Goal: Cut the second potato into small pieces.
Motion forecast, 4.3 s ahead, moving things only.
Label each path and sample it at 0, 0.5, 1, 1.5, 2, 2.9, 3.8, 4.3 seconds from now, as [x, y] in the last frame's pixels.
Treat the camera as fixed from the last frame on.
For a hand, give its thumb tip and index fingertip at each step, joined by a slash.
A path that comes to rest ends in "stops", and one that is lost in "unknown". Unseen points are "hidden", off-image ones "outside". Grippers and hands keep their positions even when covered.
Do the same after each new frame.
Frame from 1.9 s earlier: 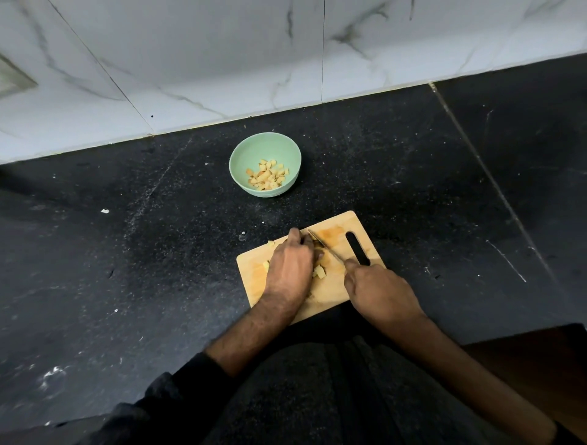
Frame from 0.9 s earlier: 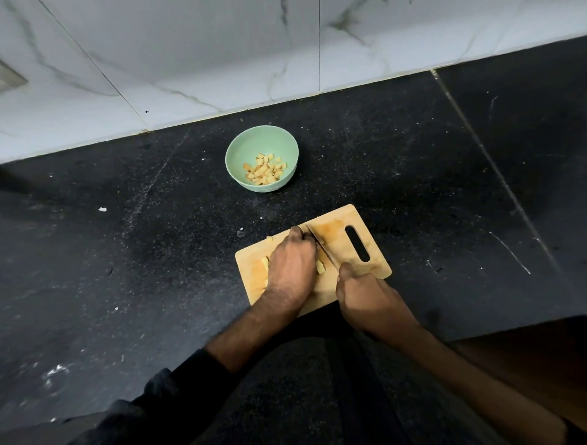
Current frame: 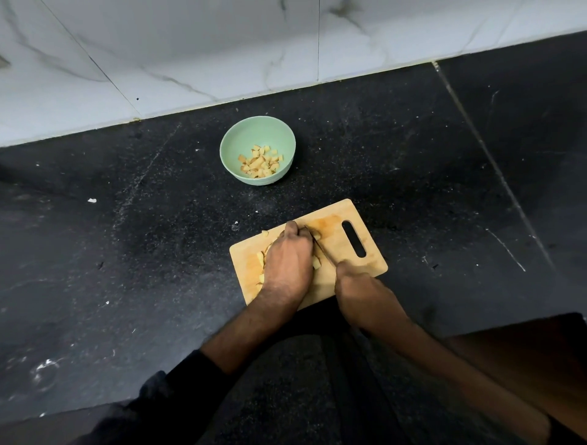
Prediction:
black-handled kitchen knife: [334, 262] [346, 290] [322, 275] [317, 265] [328, 278] [316, 271] [330, 284] [331, 272]
chopped potato pieces: [312, 246] [314, 248] [309, 249] [310, 249] [310, 249] [307, 251] [308, 251] [298, 267]
left hand: [298, 244]/[303, 237] [312, 240]/[304, 233] [295, 243]/[298, 243] [294, 244]/[299, 239] [296, 244]/[300, 240] [296, 242]/[295, 243] [287, 249]/[297, 243] [297, 254]/[295, 236]
right hand: [343, 280]/[341, 280] [353, 301]/[355, 300] [331, 280]/[335, 280] [327, 267]/[327, 268] [343, 292]/[340, 280] [326, 276]/[329, 275] [344, 300]/[344, 297] [336, 276]/[344, 280]

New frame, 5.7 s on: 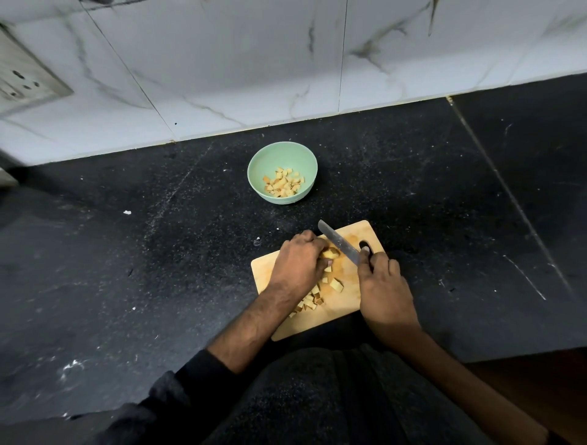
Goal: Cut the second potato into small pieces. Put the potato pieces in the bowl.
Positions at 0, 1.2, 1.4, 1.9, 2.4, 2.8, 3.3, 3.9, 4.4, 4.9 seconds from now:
chopped potato pieces: [323, 278] [306, 285] [308, 285] [310, 282] [293, 284] [290, 291] [290, 297] [294, 285] [299, 267] [279, 172]
left hand: [332, 257]/[330, 239] [298, 271]/[295, 259] [298, 267]/[296, 254] [299, 265]/[301, 247] [271, 253]/[280, 245] [258, 256]/[266, 244] [245, 273]/[267, 259] [265, 270]/[282, 260] [257, 257]/[289, 244] [234, 165]/[264, 151]
right hand: [368, 278]/[369, 249] [321, 268]/[312, 258] [328, 271]/[303, 252] [329, 272]/[313, 234] [298, 263]/[292, 242] [282, 274]/[275, 263] [285, 320]/[277, 274] [286, 283]/[288, 270] [280, 267]/[280, 263] [258, 170]/[257, 171]

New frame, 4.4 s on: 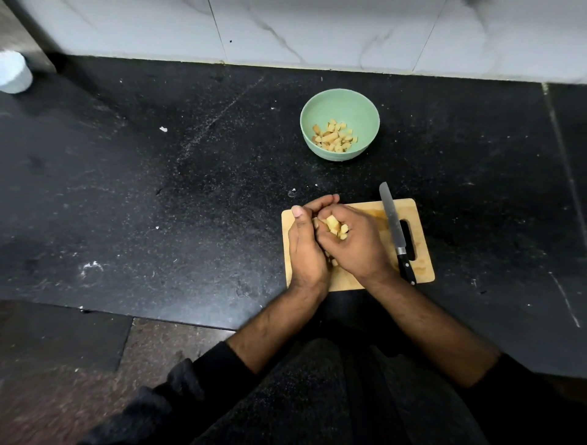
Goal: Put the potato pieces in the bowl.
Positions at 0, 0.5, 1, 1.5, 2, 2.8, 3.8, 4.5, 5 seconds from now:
chopped potato pieces: [334, 228] [348, 117] [341, 107] [335, 134] stops
left hand: [297, 206]/[332, 202] [303, 96]/[338, 89] [325, 81]/[329, 72] [304, 87]/[319, 91] [311, 86]/[323, 88] [295, 197]/[324, 202] [304, 195]/[325, 200] [308, 66]/[356, 73] [310, 55]/[342, 67]
right hand: [317, 223]/[317, 219] [327, 110]/[324, 111] [333, 90]/[329, 84] [329, 84]/[329, 95] [354, 74]/[341, 85] [351, 228]/[352, 211] [329, 201]/[337, 214] [356, 75]/[349, 76] [339, 81]/[338, 79]

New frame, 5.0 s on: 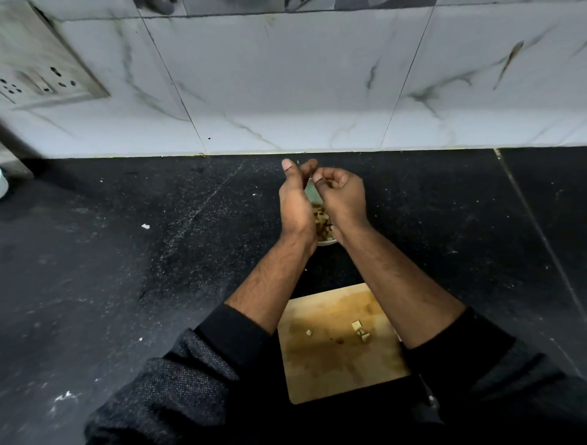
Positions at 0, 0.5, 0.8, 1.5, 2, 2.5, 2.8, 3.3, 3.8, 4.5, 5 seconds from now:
left hand: [286, 164]/[317, 167] [293, 207]/[313, 207] [326, 313]/[327, 302] [313, 342]/[320, 339] [297, 309]/[315, 308] [320, 263]/[331, 261] [282, 183]/[317, 190] [301, 196]/[307, 196] [297, 204]/[299, 196] [326, 218]/[315, 201] [315, 217]/[318, 207]
right hand: [316, 177]/[314, 174] [330, 217]/[328, 211] [345, 316]/[343, 294] [350, 339]/[334, 325] [341, 341]/[329, 332] [333, 269]/[329, 257] [343, 201]/[327, 188] [309, 224]/[311, 202] [331, 204]/[323, 200] [329, 206]/[324, 200] [335, 202]/[327, 196]

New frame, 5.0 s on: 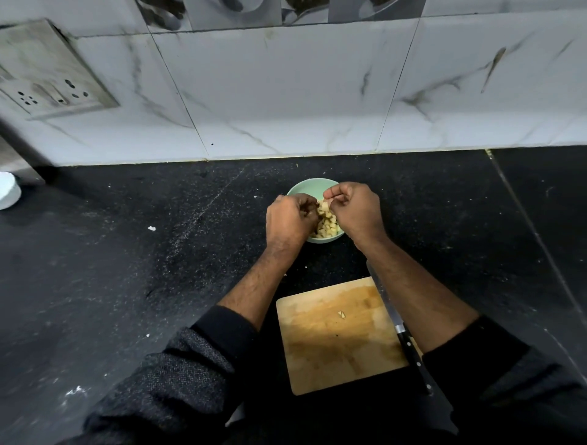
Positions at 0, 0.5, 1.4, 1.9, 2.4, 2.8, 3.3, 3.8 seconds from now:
left hand: [314, 216]/[316, 206] [288, 211]/[289, 216] [293, 228]/[289, 221] [341, 315]/[340, 307] [352, 380]/[285, 316] [347, 371]/[290, 305] [320, 321]/[298, 287] [323, 310]/[309, 280]
right hand: [332, 201]/[325, 196] [342, 211]/[352, 201] [367, 249]/[376, 238] [393, 328]/[395, 304] [398, 328]/[404, 302] [391, 335]/[406, 304] [356, 320]/[340, 311] [361, 330]/[346, 323]

